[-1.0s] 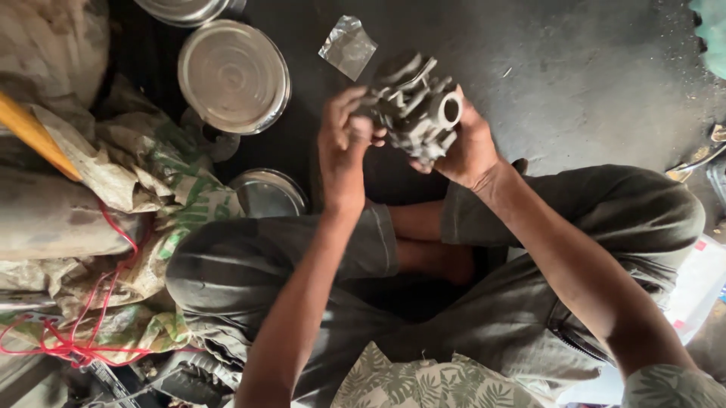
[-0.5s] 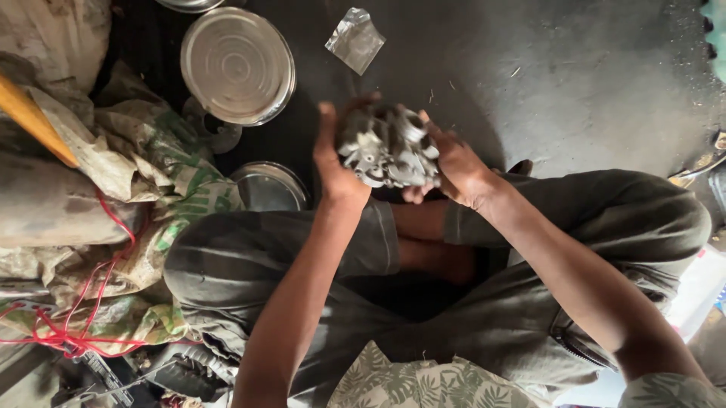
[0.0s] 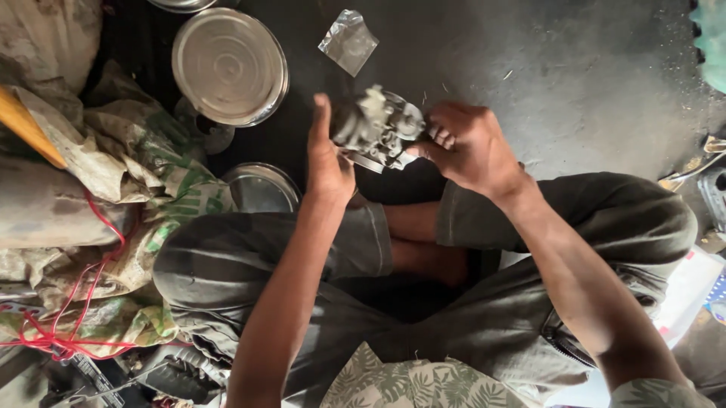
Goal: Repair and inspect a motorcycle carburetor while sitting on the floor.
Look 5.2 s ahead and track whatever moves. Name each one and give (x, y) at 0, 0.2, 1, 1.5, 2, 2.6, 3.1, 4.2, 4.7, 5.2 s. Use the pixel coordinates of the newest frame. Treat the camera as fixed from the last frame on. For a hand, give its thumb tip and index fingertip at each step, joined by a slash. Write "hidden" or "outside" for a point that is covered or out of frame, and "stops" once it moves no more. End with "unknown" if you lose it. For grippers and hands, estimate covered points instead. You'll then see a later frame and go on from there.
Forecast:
grey metal motorcycle carburetor: (378, 129) (387, 135) (371, 137) (382, 147) (377, 143) (375, 141) (380, 146) (385, 145) (378, 136) (376, 132)
left hand: (317, 104)/(344, 106) (361, 116)/(370, 97) (326, 97)/(356, 99) (353, 104)/(369, 110) (354, 100)/(359, 103) (348, 98)/(360, 102) (350, 99)/(368, 103) (355, 99)/(373, 101) (352, 94)/(358, 96) (346, 93)/(359, 95)
right hand: (411, 149)/(423, 129) (415, 149)/(423, 153) (409, 162)/(412, 175) (410, 178)/(414, 192) (402, 171)/(412, 179) (403, 168)/(415, 182) (406, 175)/(408, 192) (413, 178)/(419, 192) (407, 160)/(426, 173) (401, 152)/(412, 167)

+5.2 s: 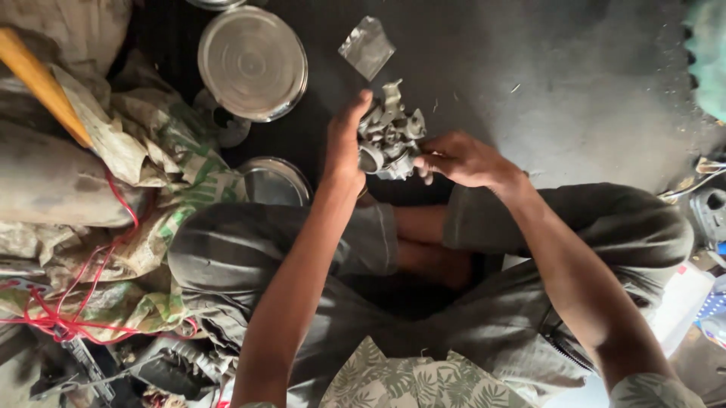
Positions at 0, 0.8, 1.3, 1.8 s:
left hand: (364, 96)/(375, 99) (361, 99)/(368, 95) (354, 94)/(374, 95) (348, 98)/(366, 95)
right hand: (413, 156)/(422, 172) (413, 168)/(432, 190) (413, 155)/(438, 165) (424, 150)/(440, 171)

